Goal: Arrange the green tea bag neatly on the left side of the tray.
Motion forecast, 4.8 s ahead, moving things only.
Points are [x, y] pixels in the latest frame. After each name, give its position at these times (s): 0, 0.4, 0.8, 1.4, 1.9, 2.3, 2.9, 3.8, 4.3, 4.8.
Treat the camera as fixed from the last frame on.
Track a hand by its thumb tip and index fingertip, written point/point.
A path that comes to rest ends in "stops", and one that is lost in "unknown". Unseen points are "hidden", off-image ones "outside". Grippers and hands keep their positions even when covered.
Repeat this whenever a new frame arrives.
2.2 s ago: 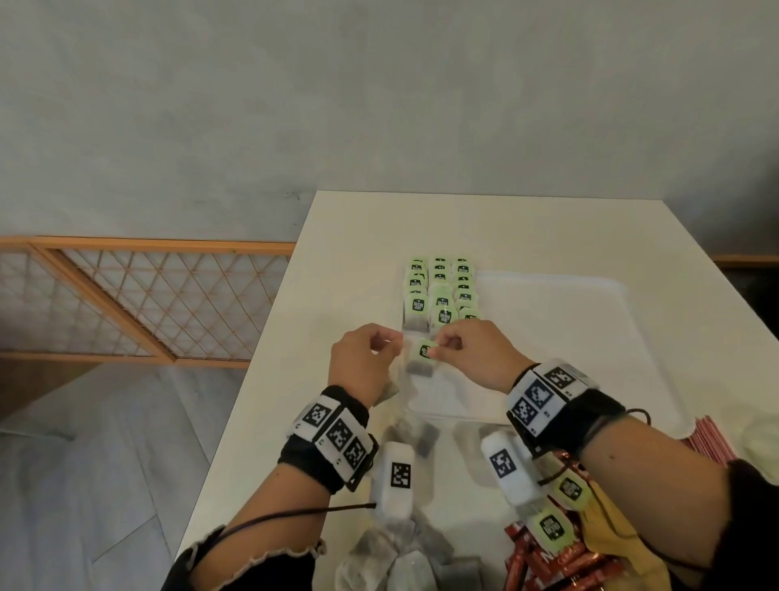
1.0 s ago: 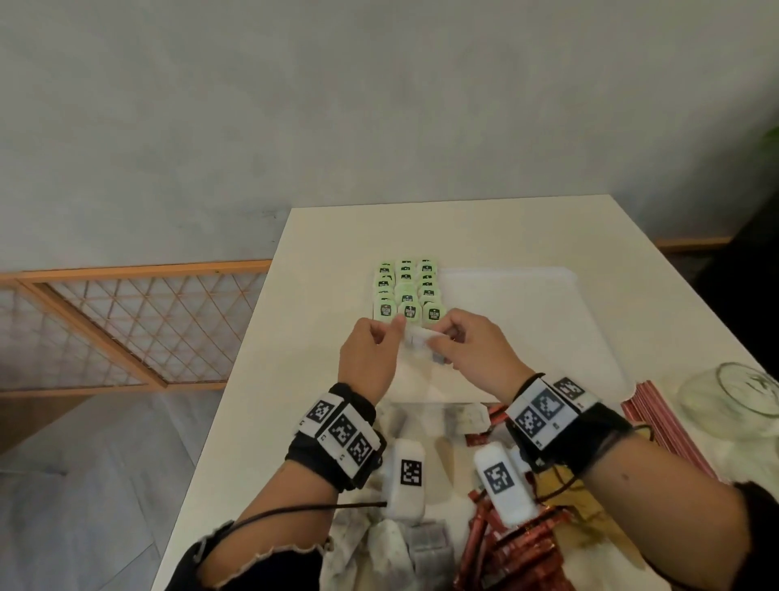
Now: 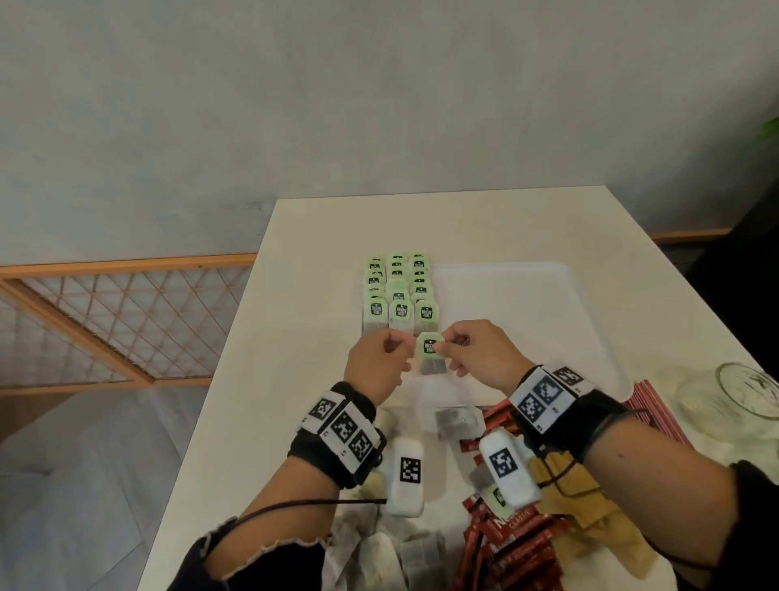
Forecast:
green-tagged tea bag: [430, 352] [426, 325] [425, 324] [425, 324] [425, 324] [425, 324] [425, 324] [425, 324] [425, 324] hidden
green-tagged tea bag: hidden hidden hidden hidden hidden hidden hidden hidden [421, 371] [404, 340]
bunch of tea bags: hidden hidden hidden [423, 584] [434, 575] [460, 573] [443, 516] [443, 400] [400, 356] [364, 332]
left hand: [408, 340]/[414, 344] [395, 338]/[399, 337] [414, 346]/[416, 344] [448, 528]/[440, 484] outside/[437, 506] [463, 564]/[449, 502] [433, 511]/[417, 482] [451, 385]/[456, 380] [416, 364]/[415, 358] [374, 336]/[373, 333]
right hand: [438, 344]/[441, 349] [436, 323]/[438, 322] [444, 311]/[448, 298] [457, 557]/[452, 508] outside/[454, 589] outside/[458, 572] [482, 496]/[475, 450] [476, 408]/[450, 386] [425, 354]/[426, 347] [419, 328]/[417, 330]

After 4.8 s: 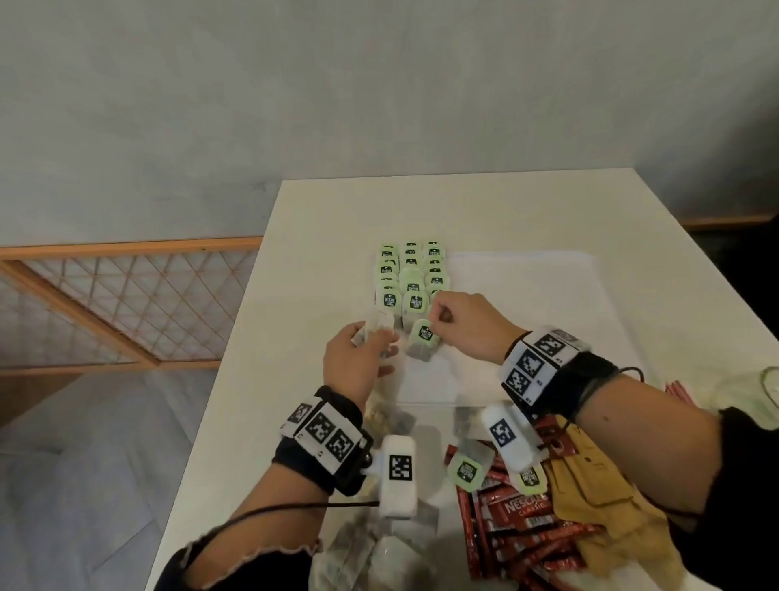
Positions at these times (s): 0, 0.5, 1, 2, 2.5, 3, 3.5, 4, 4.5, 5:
green-tagged tea bag: [422, 338] [415, 318] [420, 324] stops
green-tagged tea bag: hidden hidden [437, 322] [439, 339] [390, 336] [392, 320] stops
green-tagged tea bag: hidden hidden hidden hidden hidden hidden [423, 333] [464, 354] [463, 356] [445, 337]
bunch of tea bags: [377, 327] [386, 318] [418, 345] [409, 330] [340, 320] [364, 323] [412, 351] [446, 342] [424, 335] [380, 332]
left hand: [388, 330]/[386, 327] [398, 320]/[395, 322] [451, 337]/[443, 335] [431, 320]/[426, 329] [355, 305]/[362, 321] [372, 315]/[377, 324] [428, 360]/[429, 354] [465, 343]/[455, 370] [443, 343]/[452, 340] [403, 335]/[406, 337]
right hand: [436, 322]/[434, 325] [426, 300]/[423, 299] [451, 314]/[451, 317] [443, 327]/[445, 325] [390, 328]/[392, 326] [392, 296]/[391, 292] [434, 313]/[433, 320] [466, 325]/[474, 336] [469, 336]/[469, 343] [455, 322]/[456, 326]

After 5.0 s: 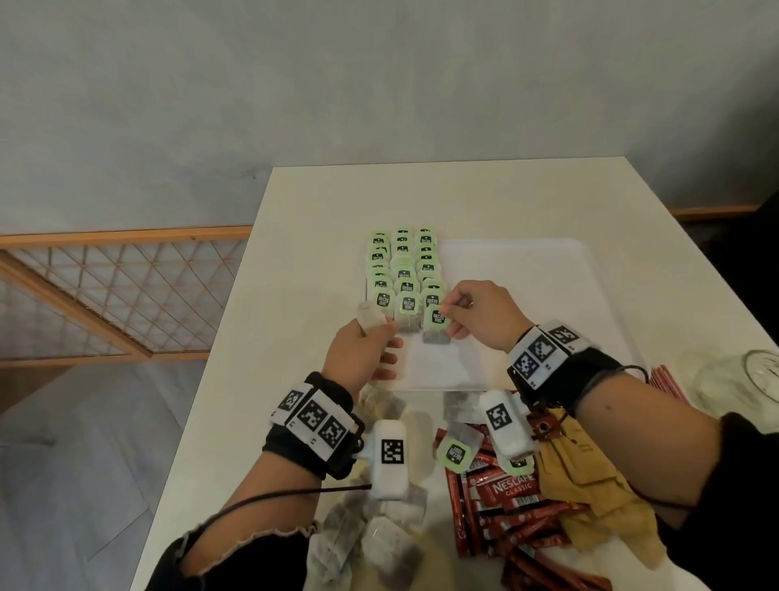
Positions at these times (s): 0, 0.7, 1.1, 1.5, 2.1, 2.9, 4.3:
green-tagged tea bag: [436, 323] [434, 310] [434, 302] stops
green-tagged tea bag: hidden [431, 319] [451, 335] [435, 341] [417, 345] hidden hidden
green-tagged tea bag: hidden hidden [409, 322] [408, 321] [368, 329] [395, 315] [377, 323]
bunch of tea bags: [370, 317] [419, 329] hidden hidden hidden hidden hidden
left hand: [394, 320]/[397, 323] [432, 333]/[445, 330] [421, 329]/[435, 330] [430, 321]/[434, 334] [367, 329]/[377, 332] [396, 310]/[393, 313] [347, 323]/[342, 327]
right hand: [445, 308]/[446, 312] [432, 303]/[433, 304] [457, 318]/[464, 323] [447, 315]/[430, 327] [420, 325]/[421, 332] [395, 301]/[397, 310] [376, 306]/[379, 311]

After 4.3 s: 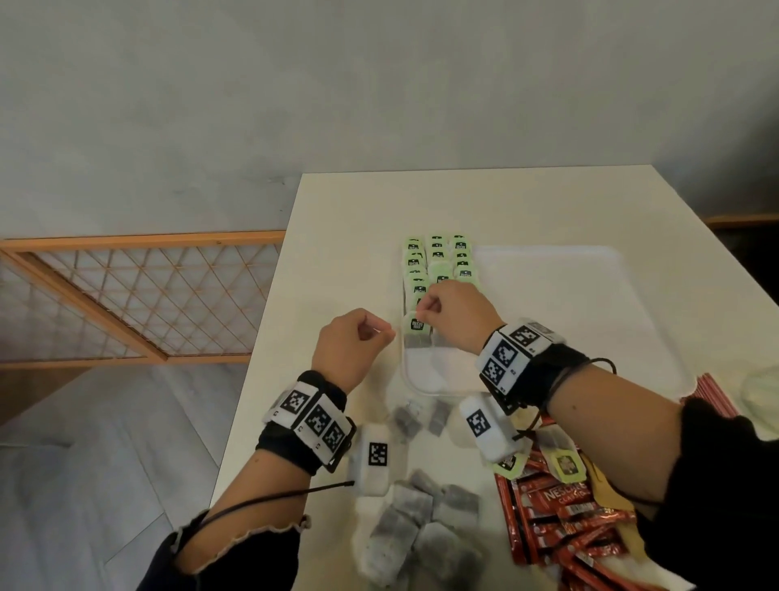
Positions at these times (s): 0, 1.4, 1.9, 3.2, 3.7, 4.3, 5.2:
bunch of tea bags: [420, 532] [424, 508] [432, 505] [465, 400] [468, 381] [448, 347] [421, 326]
left hand: [391, 329]/[386, 332] [402, 578]/[432, 461] [418, 524]/[424, 472] [490, 409]/[491, 402] [483, 379]/[488, 375] [472, 339]/[471, 336] [431, 324]/[425, 319]
right hand: [418, 312]/[421, 316] [461, 540]/[452, 538] [451, 575]/[448, 521] [487, 404]/[476, 388] [515, 437]/[499, 404] [485, 315]/[491, 326] [476, 322]/[474, 302]

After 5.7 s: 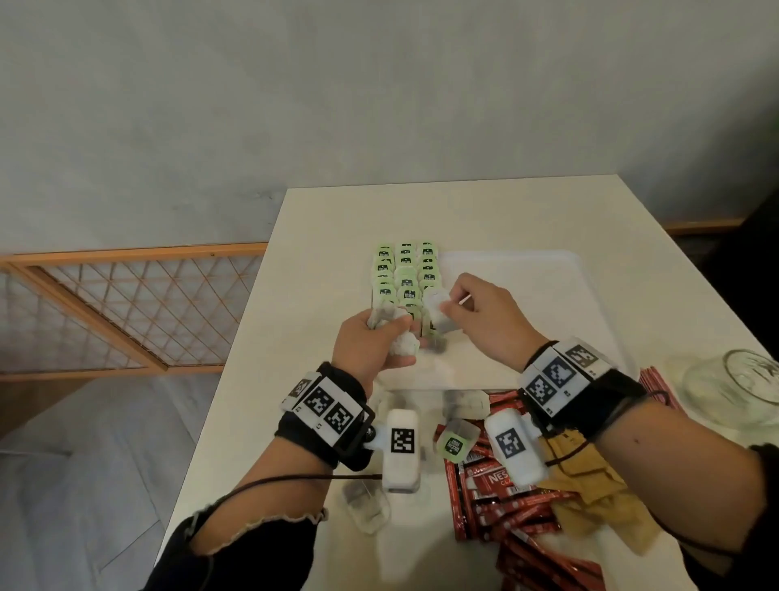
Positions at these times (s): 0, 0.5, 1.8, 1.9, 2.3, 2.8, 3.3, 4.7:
green-tagged tea bag: [438, 307] [429, 324] [408, 327] stops
green-tagged tea bag: hidden hidden hidden hidden [408, 327] [428, 320] [382, 355] [381, 328]
bunch of tea bags: [394, 329] [400, 318] [364, 312] [373, 311] [395, 327] [358, 317] [337, 327] hidden
left hand: [411, 316]/[410, 316] [425, 302]/[419, 305] [364, 290]/[373, 294] [377, 290]/[386, 293] [396, 296]/[405, 305] [370, 304]/[371, 312] [345, 314]/[340, 317] [442, 343]/[441, 335]
right hand: [442, 303]/[453, 311] [434, 316]/[433, 324] [403, 300]/[407, 304] [394, 309]/[401, 312] [411, 323]/[413, 320] [433, 314]/[432, 317] [389, 342]/[393, 351] [479, 316]/[485, 327]

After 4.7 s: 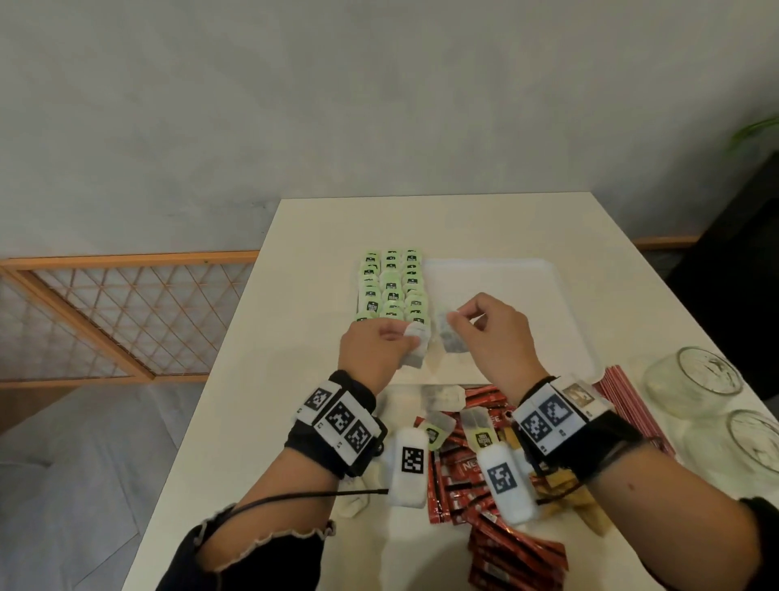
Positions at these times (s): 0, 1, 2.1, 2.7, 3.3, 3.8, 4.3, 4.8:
green-tagged tea bag: [453, 331] [425, 358] hidden hidden hidden hidden hidden hidden
green-tagged tea bag: [415, 344] [390, 339] [386, 319] [397, 344] stops
grey-white tea bag: hidden hidden hidden [369, 402] [369, 402] [388, 405] [398, 405] [414, 405]
grey-white tea bag: [352, 500] [352, 500] [352, 500] [352, 500] hidden hidden [350, 470] [379, 395]
left hand: [420, 338]/[419, 330] [385, 325]/[384, 325] [402, 316]/[396, 308] [360, 326]/[345, 320] [370, 383]/[343, 368] [382, 402]/[368, 390] [351, 484]/[346, 441] [401, 400]/[395, 392]
right hand: [454, 313]/[459, 322] [432, 341]/[433, 346] [391, 304]/[398, 319] [403, 336]/[408, 341] [402, 338]/[411, 321] [386, 403]/[386, 372] [396, 401]/[403, 402] [413, 400]/[418, 402]

